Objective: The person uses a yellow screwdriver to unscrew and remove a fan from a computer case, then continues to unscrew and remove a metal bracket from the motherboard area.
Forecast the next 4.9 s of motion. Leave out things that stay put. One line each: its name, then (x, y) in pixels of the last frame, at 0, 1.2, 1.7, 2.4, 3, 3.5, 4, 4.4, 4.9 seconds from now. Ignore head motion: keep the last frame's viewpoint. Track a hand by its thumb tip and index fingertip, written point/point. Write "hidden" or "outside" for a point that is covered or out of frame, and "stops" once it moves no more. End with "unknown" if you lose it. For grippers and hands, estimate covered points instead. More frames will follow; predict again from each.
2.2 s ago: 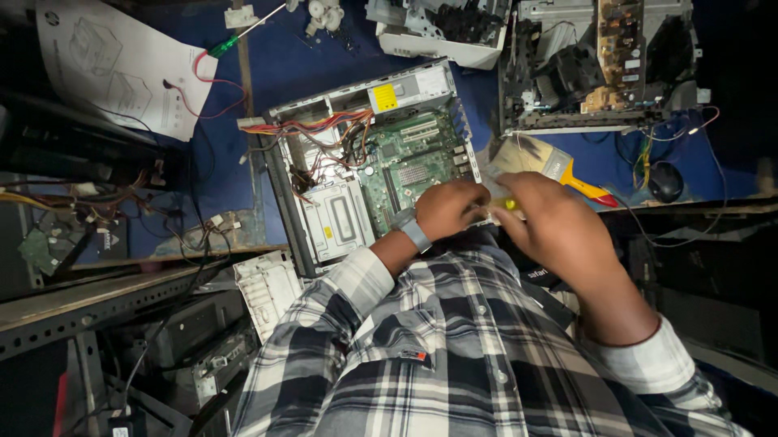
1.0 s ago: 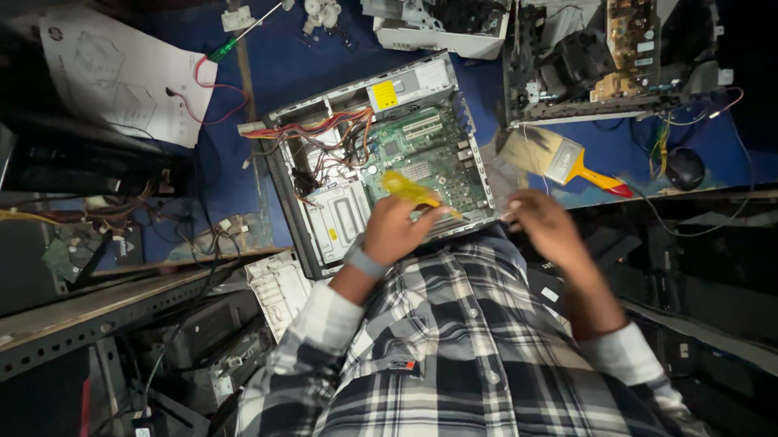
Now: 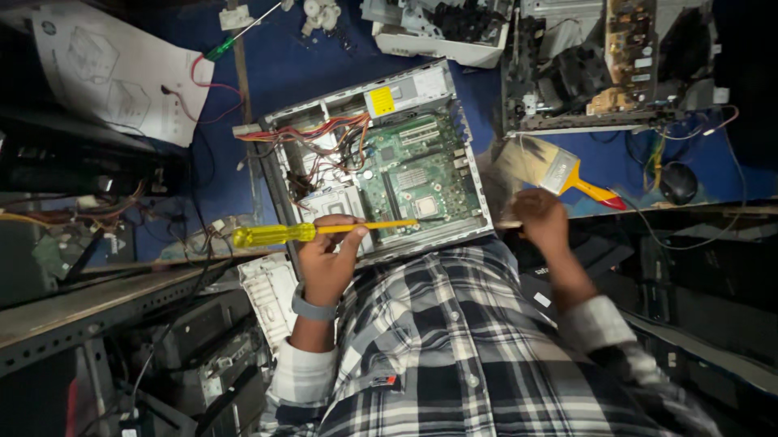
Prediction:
yellow screwdriver: (319, 229) (410, 222) (416, 217) (419, 224) (419, 235) (418, 230) (413, 228) (423, 219) (428, 222)
left hand: (362, 232)/(353, 224) (407, 235)/(411, 221) (413, 231)/(413, 218) (415, 231)/(417, 214) (420, 240)/(422, 221) (421, 232)/(418, 216) (424, 233)/(421, 219) stops
right hand: (511, 203)/(512, 196) (411, 238)/(389, 213) (416, 232)/(399, 207) (416, 240)/(401, 217) (413, 252)/(427, 253) (405, 251)/(410, 231) (418, 251)/(406, 226) (432, 257)/(402, 232) (435, 257)/(398, 235)

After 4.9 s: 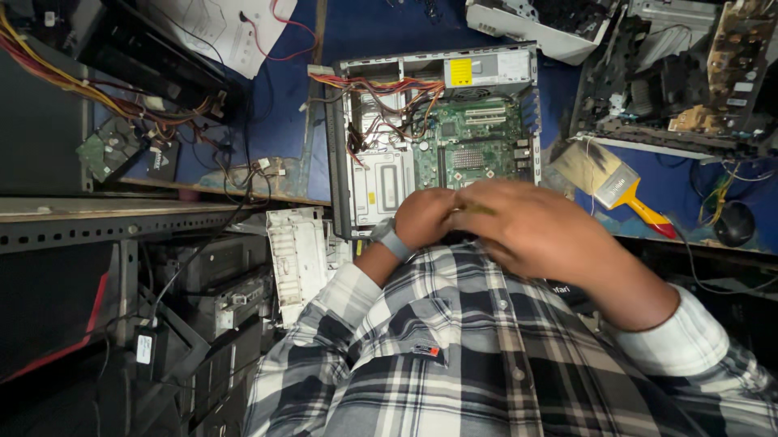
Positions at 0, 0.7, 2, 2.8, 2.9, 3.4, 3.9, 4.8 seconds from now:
yellow screwdriver: (477, 210) (471, 211) (447, 214) (408, 242) (406, 247) (384, 244) (372, 245) (382, 233)
left hand: (463, 219)/(466, 203) (467, 223)/(467, 208) (452, 220)/(461, 213) (462, 243)/(460, 234) (462, 246)/(461, 239) (435, 236)/(434, 229) (412, 234)/(409, 229) (402, 227)/(399, 223)
right hand: (488, 243)/(455, 212) (488, 238)/(459, 213) (506, 211)/(500, 196) (493, 223)/(481, 225) (500, 226)/(489, 227) (558, 216)/(559, 218) (544, 205)/(547, 205) (545, 210)/(553, 202)

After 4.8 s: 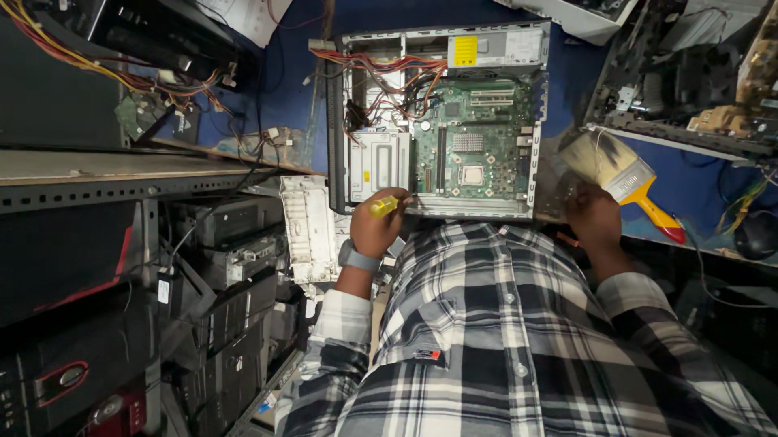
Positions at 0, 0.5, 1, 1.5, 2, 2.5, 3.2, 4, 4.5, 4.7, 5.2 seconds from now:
yellow screwdriver: (388, 205) (389, 203) (391, 204) (402, 208) (418, 211) (428, 223) (427, 197) (424, 191) hidden hidden hidden
left hand: (408, 201)/(405, 196) (409, 200)/(408, 195) (408, 202)/(410, 195) (420, 202)/(414, 199) (426, 206)/(429, 195) (431, 214)/(434, 195) (430, 193)/(424, 183) (428, 196)/(429, 183) (428, 196)/(433, 181) (437, 198)/(437, 181) (431, 194)/(435, 183)
right hand: (565, 194)/(576, 185) (566, 193)/(578, 186) (564, 193)/(577, 184) (575, 192)/(584, 184) (412, 231)/(407, 191) (401, 233)/(420, 231) (404, 215)/(421, 196) (430, 217)/(420, 205) (422, 226)/(413, 203) (425, 210)/(423, 194) (424, 214)/(410, 199)

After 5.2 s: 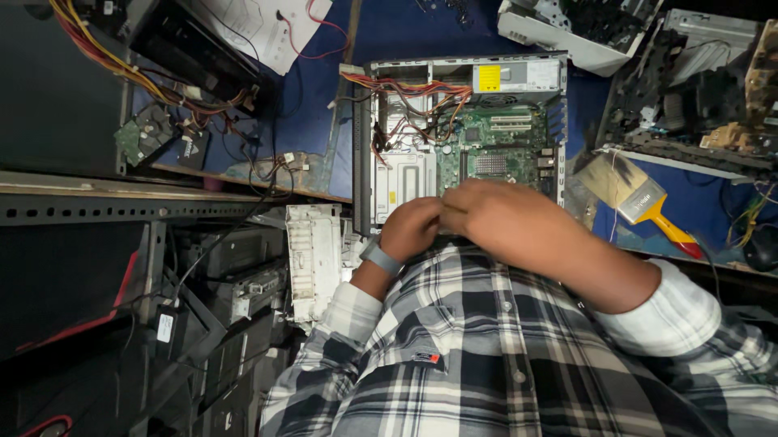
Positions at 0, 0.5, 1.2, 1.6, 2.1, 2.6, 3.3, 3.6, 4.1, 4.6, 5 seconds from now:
yellow screwdriver: hidden hidden hidden (439, 219) (402, 223) (317, 249) (315, 254) (320, 249) (324, 247) (325, 246) (329, 244)
left hand: (442, 222)/(447, 211) (439, 224)/(444, 212) (442, 228)/(441, 211) (438, 226)/(442, 215) (438, 225)/(434, 220) (365, 227)/(355, 224) (354, 239)/(343, 237) (358, 235)/(349, 233) (360, 233)/(352, 232) stops
right hand: (458, 234)/(441, 220) (460, 241)/(435, 217) (442, 235)/(439, 217) (471, 218)/(437, 188) (485, 220)/(485, 205) (444, 227)/(442, 215) (440, 224)/(439, 222) stops

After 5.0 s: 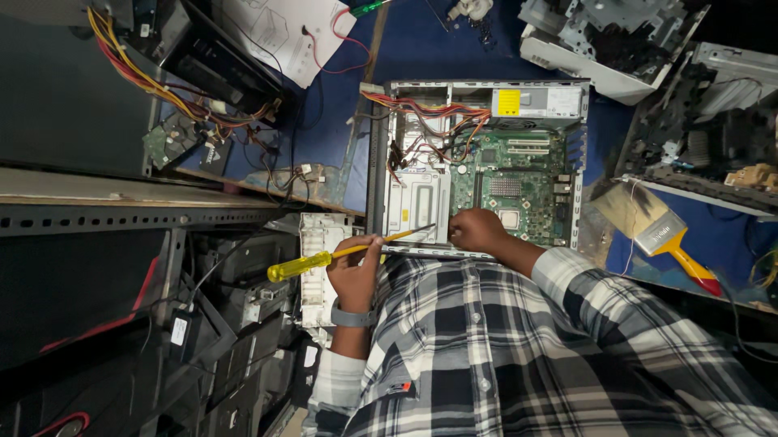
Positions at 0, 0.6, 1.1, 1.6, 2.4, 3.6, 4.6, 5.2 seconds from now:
yellow screwdriver: (342, 252) (343, 253) (360, 253) (402, 249) (396, 280) (491, 178) (540, 166) (579, 174)
left hand: (378, 242)/(369, 240) (379, 243)/(369, 241) (396, 244)/(389, 241) (438, 245)/(435, 243) (437, 268)/(434, 264) (484, 199)/(485, 184) (514, 183)/(517, 171) (508, 179)/(515, 166)
right hand: (455, 242)/(454, 236) (455, 237)/(451, 235) (512, 217)/(510, 209) (602, 258)/(597, 251) (575, 239)/(575, 239) (490, 195)/(478, 163) (534, 179)/(535, 147) (580, 186)/(591, 160)

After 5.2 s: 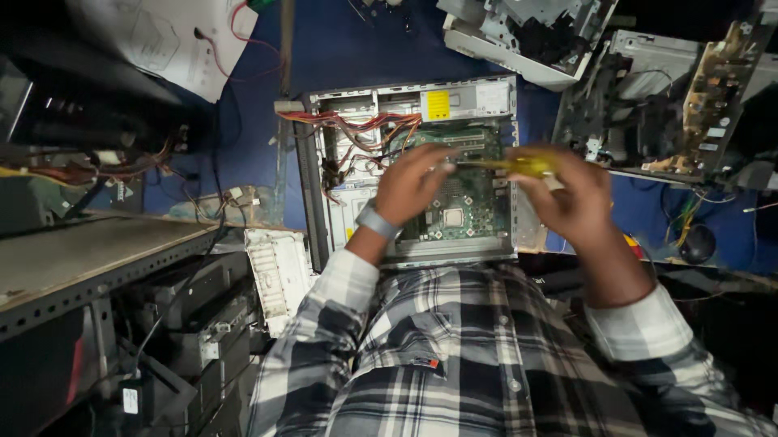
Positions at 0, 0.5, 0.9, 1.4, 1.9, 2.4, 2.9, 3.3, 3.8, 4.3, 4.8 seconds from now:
yellow screwdriver: (511, 164) (561, 173) (556, 169) (554, 164) (552, 163) (553, 159) (556, 153) (549, 149) (557, 132) (551, 130) (575, 105)
left hand: (446, 168)/(451, 153) (386, 212)/(387, 206) (386, 207)/(387, 200) (388, 205)/(389, 198) (390, 204)/(392, 197) (391, 204)/(394, 197) (392, 202)/(394, 196) (393, 197)/(395, 193) (393, 191)/(395, 185) (394, 189)/(395, 183) (395, 183)/(397, 176)
right hand: (513, 175)/(520, 150) (572, 182)/(590, 164) (560, 176)/(575, 160) (558, 173)/(573, 156) (552, 171)/(569, 153) (557, 167)/(572, 151) (560, 162)/(578, 141) (552, 159)/(569, 137) (590, 118)/(583, 122) (591, 110)/(581, 135) (605, 96)/(616, 94)

